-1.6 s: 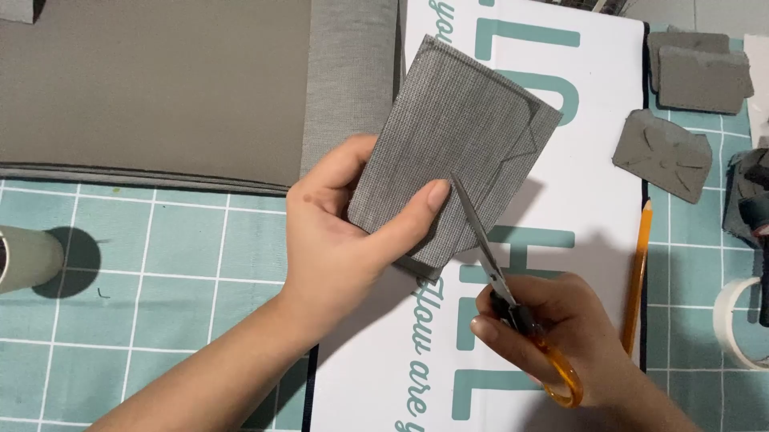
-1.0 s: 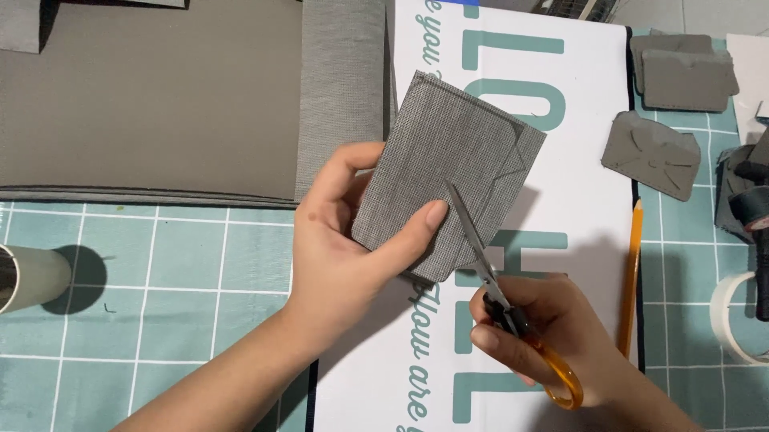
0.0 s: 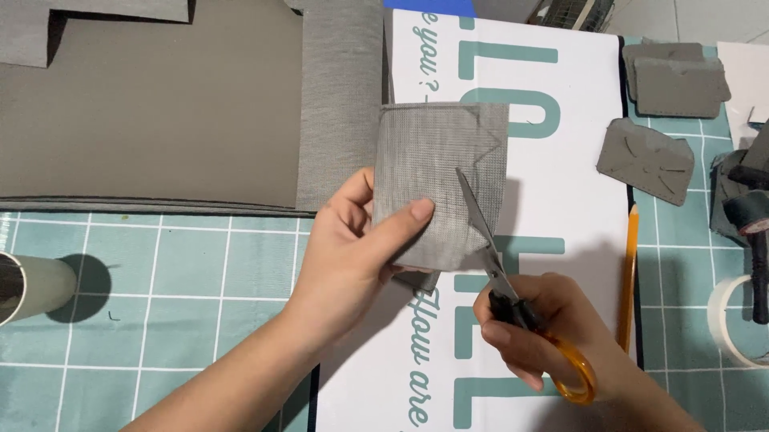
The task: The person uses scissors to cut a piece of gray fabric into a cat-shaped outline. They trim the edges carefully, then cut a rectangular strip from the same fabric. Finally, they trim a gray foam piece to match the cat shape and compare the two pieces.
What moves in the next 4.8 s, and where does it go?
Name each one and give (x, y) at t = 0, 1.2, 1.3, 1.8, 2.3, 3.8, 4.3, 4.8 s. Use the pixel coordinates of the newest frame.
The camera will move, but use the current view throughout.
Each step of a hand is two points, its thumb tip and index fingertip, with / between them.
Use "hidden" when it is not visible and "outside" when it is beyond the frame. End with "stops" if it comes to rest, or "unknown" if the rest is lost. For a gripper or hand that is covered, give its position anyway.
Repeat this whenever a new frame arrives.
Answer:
gray cat-shaped fabric piece: (437, 186) (440, 219) (436, 217) (432, 219) (419, 223) (433, 248) (433, 262) (423, 261)
orange-handled scissors: (509, 300) (532, 299) (527, 300) (527, 299) (515, 303) (526, 315) (527, 320) (518, 315)
left hand: (423, 206)/(404, 205) (465, 248)/(464, 220) (464, 245)/(462, 234) (463, 246)/(458, 205) (435, 214)/(439, 227) (456, 245)/(452, 246) (454, 258)/(440, 260) (440, 235)/(364, 261)
right hand: (478, 325)/(491, 346) (495, 318)/(506, 332) (489, 318)/(500, 330) (491, 313)/(513, 330) (474, 323)/(499, 340) (479, 328)/(508, 346) (512, 350)/(541, 357) (480, 333)/(503, 343)

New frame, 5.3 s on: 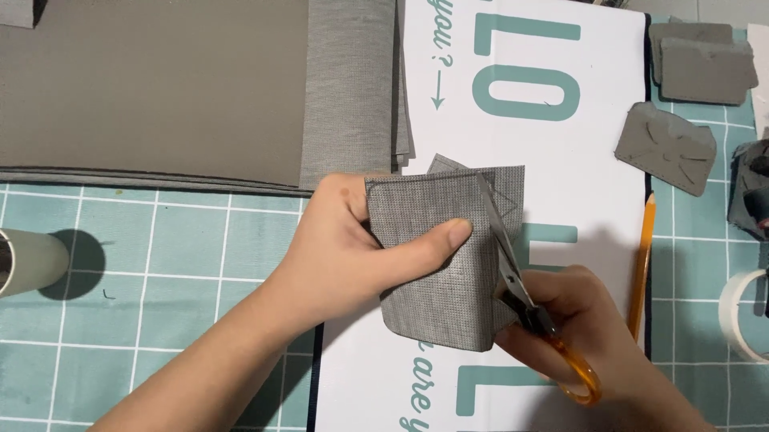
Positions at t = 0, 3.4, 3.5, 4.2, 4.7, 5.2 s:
gray cat-shaped fabric piece: (440, 258) (551, 281) (550, 282) (429, 237) (427, 240) (419, 238)
orange-handled scissors: (531, 310) hidden hidden (525, 283) stops
left hand: (461, 229)/(380, 252) (488, 241)/(454, 270) (489, 241)/(454, 271) (437, 181)/(409, 206) (449, 194)/(422, 209) (447, 196)/(417, 198)

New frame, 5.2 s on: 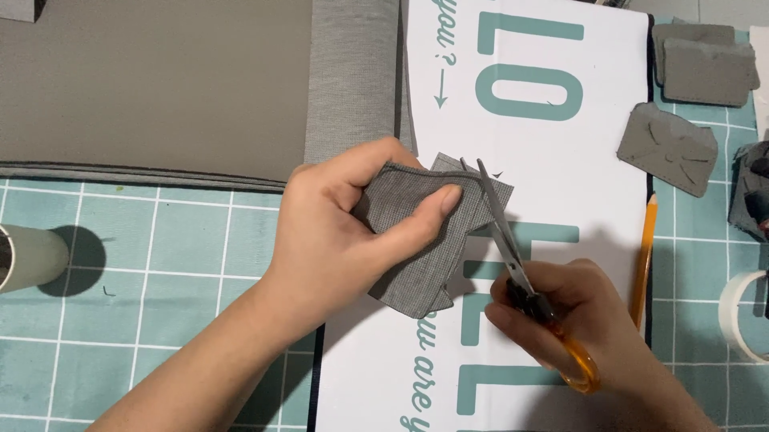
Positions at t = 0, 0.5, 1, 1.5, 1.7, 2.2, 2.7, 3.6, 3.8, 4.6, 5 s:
gray cat-shaped fabric piece: (423, 238) (420, 241) (419, 242) (419, 242) (420, 242) (460, 270) (464, 270) (463, 274) (463, 273) (451, 251) (463, 267)
left hand: (451, 196)/(422, 198) (451, 197)/(420, 194) (451, 199)/(419, 205) (452, 198)/(419, 204) (453, 198)/(421, 215) (472, 216)/(441, 233) (472, 217)/(432, 231) (478, 219)/(436, 243) (475, 219)/(438, 241) (467, 210)/(438, 226) (479, 222)/(441, 242)
right hand: (487, 309)/(510, 327) (485, 312)/(503, 327) (484, 314)/(502, 331) (482, 312)/(507, 342) (480, 315)/(509, 345) (497, 314)/(525, 342) (495, 321)/(510, 336) (495, 323)/(517, 342) (493, 325)/(512, 341) (491, 319)/(512, 333) (493, 319)/(521, 337)

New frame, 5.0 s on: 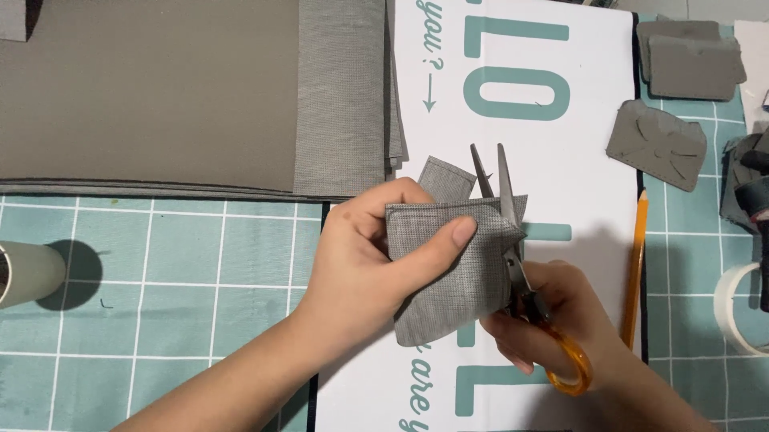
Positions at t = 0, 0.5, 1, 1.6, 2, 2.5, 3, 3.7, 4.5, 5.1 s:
gray cat-shaped fabric piece: (452, 269) (462, 281) (461, 280) (450, 284) (430, 271) (399, 247) (364, 243) (445, 138) (414, 172) (419, 183)
orange-handled scissors: (521, 286) (524, 283) (526, 284) (521, 286) (516, 285) (508, 287) (492, 295) (535, 236) (517, 261) (520, 266)
left hand: (466, 224)/(429, 245) (468, 231)/(429, 245) (467, 230)/(424, 247) (465, 229)/(424, 247) (455, 223)/(426, 233) (432, 217)/(425, 217) (408, 218)/(385, 225) (312, 111)/(405, 114) (427, 175)/(413, 211) (435, 190)/(404, 230)
right hand: (487, 319)/(514, 336) (496, 329)/(502, 332) (501, 326)/(509, 337) (493, 316)/(512, 336) (483, 314)/(512, 334) (476, 317)/(493, 333) (464, 322)/(487, 343) (493, 259)/(495, 284) (473, 286)/(495, 305) (476, 292)/(494, 309)

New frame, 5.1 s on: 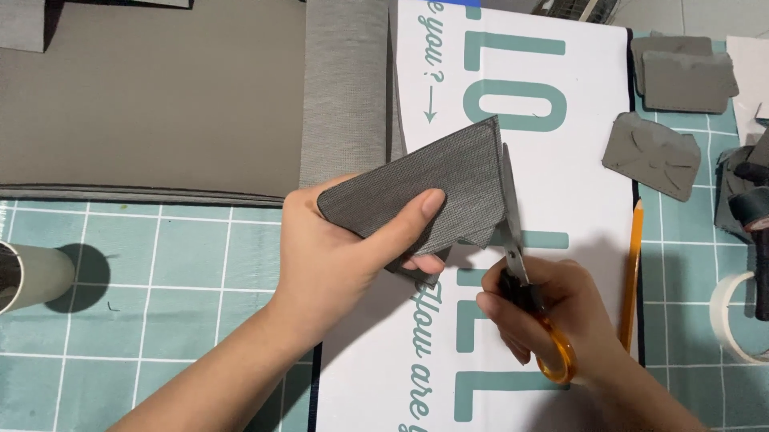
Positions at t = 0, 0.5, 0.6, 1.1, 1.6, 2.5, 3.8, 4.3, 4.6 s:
gray cat-shaped fabric piece: (421, 194) (419, 193) (420, 192) (424, 199) (428, 204) (432, 207) (452, 232) (454, 236) (446, 242)
orange-handled scissors: (519, 275) (517, 273) (516, 273) (518, 275) (519, 276) (517, 275) (535, 271) stops
left hand: (436, 200)/(406, 239) (435, 198)/(403, 238) (435, 198)/(400, 238) (440, 203)/(406, 237) (442, 209)/(413, 235) (449, 212)/(420, 240) (463, 237)/(430, 256) (464, 241)/(431, 256) (461, 248)/(428, 261)
right hand: (476, 299)/(494, 316) (473, 295)/(499, 325) (473, 296)/(499, 325) (476, 297)/(499, 319) (477, 298)/(492, 311) (474, 294)/(494, 315) (487, 298)/(516, 322) (492, 299)/(519, 323) (494, 303)/(516, 325)

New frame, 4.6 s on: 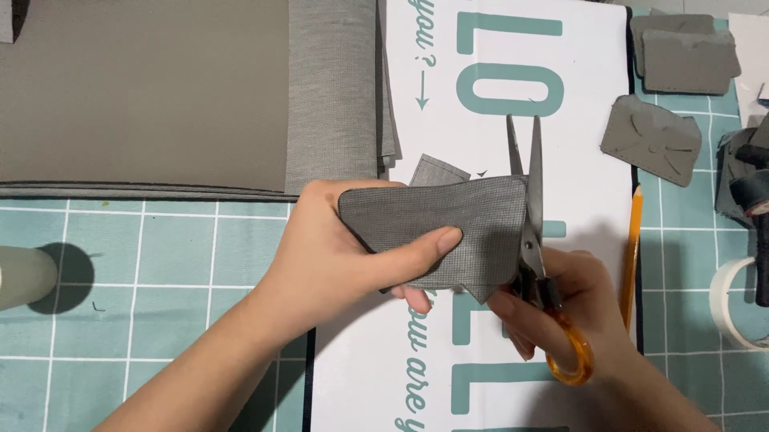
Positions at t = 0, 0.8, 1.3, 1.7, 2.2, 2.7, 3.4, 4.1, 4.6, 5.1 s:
gray cat-shaped fabric piece: (440, 234) (412, 207) (382, 173) (381, 161) (367, 137) (447, 267) (499, 194) (479, 193) (492, 199) (511, 226)
orange-handled scissors: (533, 264) (523, 266) (512, 276) (510, 275) (524, 252) (636, 215) (682, 215) (650, 200) (663, 183) (632, 184)
left hand: (456, 240)/(421, 255) (423, 220)/(388, 230) (401, 197)/(371, 201) (397, 183)/(360, 121) (387, 169)/(359, 155) (454, 279)/(358, 242) (446, 228)/(443, 134) (426, 203)/(433, 144) (423, 201)/(425, 154) (443, 237)/(413, 192)
right hand: (491, 296)/(513, 318) (478, 296)/(494, 312) (471, 301)/(488, 324) (469, 300)/(489, 322) (485, 275)/(498, 302) (544, 227)/(560, 225) (561, 213)/(617, 207) (538, 220)/(580, 214) (549, 214)/(597, 197) (572, 214)/(615, 218)

